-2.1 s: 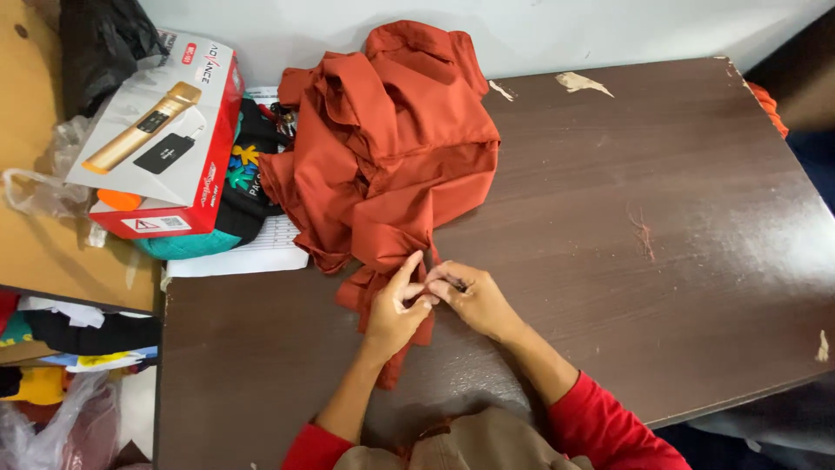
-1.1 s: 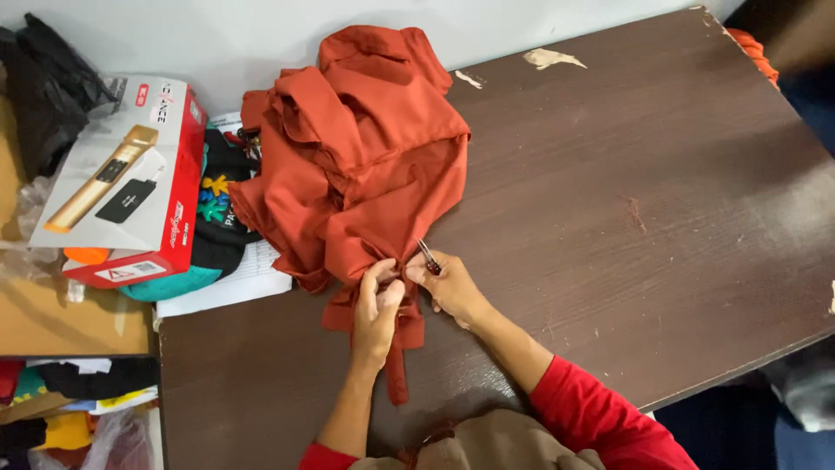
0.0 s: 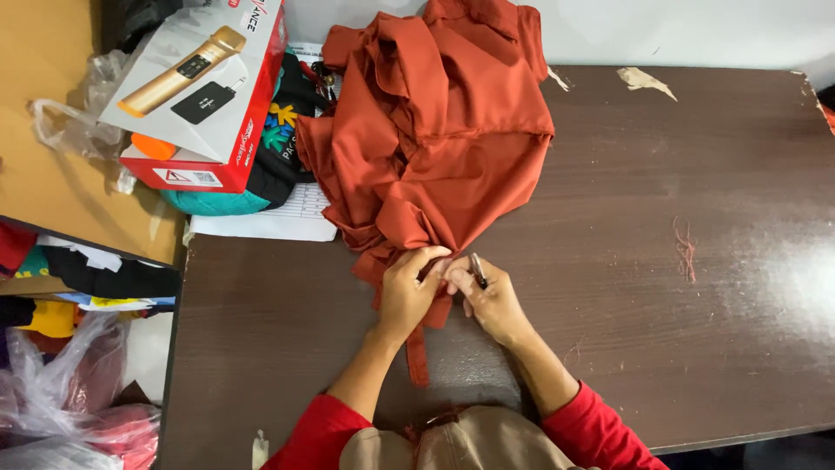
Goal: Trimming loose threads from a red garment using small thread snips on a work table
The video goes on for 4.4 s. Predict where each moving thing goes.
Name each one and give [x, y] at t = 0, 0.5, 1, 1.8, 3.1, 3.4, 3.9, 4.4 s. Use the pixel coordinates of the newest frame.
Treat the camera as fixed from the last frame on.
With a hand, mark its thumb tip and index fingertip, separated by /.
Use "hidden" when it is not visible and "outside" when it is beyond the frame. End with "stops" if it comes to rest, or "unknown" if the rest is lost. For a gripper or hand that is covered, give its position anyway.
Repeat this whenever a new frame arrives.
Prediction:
small thread snips: [479, 272] [498, 259] [512, 253] [475, 259] [487, 269] [498, 264] [470, 259] [471, 260]
right hand: [451, 269]/[447, 273] [468, 259]/[462, 265] [482, 254]/[476, 264] [463, 267]/[471, 252] [467, 264]/[463, 266] [469, 259]/[469, 257] [459, 263]/[467, 257] [459, 262]/[469, 258]

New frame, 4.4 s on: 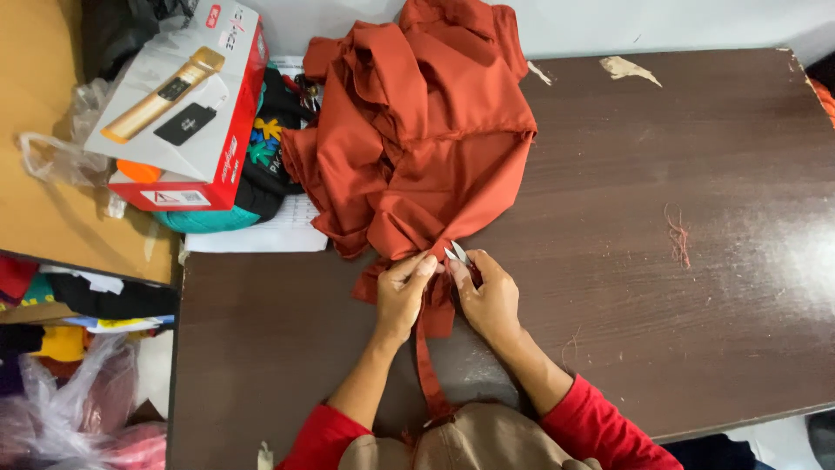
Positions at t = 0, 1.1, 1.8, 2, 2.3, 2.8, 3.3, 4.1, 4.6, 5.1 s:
small thread snips: [463, 260] [491, 243] [480, 274] [486, 264] [487, 261] [469, 261] stops
right hand: [452, 263]/[461, 259] [491, 246]/[485, 249] [455, 272]/[453, 286] [452, 260]/[460, 247] [466, 257]/[462, 264] [454, 269]/[458, 252] [458, 266]/[466, 253] [457, 267]/[461, 257] [455, 272]/[468, 248] [456, 269]/[462, 255]

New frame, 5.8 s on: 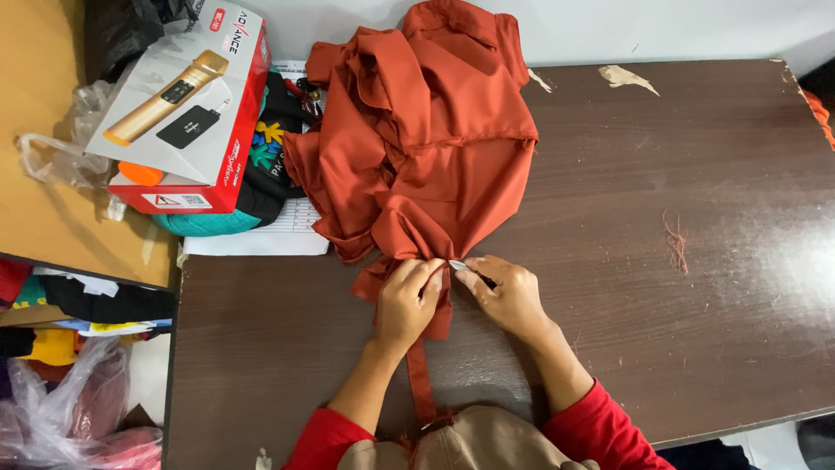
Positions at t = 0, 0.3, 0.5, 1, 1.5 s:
right hand: [460, 275]/[464, 263] [462, 279]/[467, 266] [459, 280]/[465, 267] [450, 284]/[458, 254] [440, 270]/[446, 275]

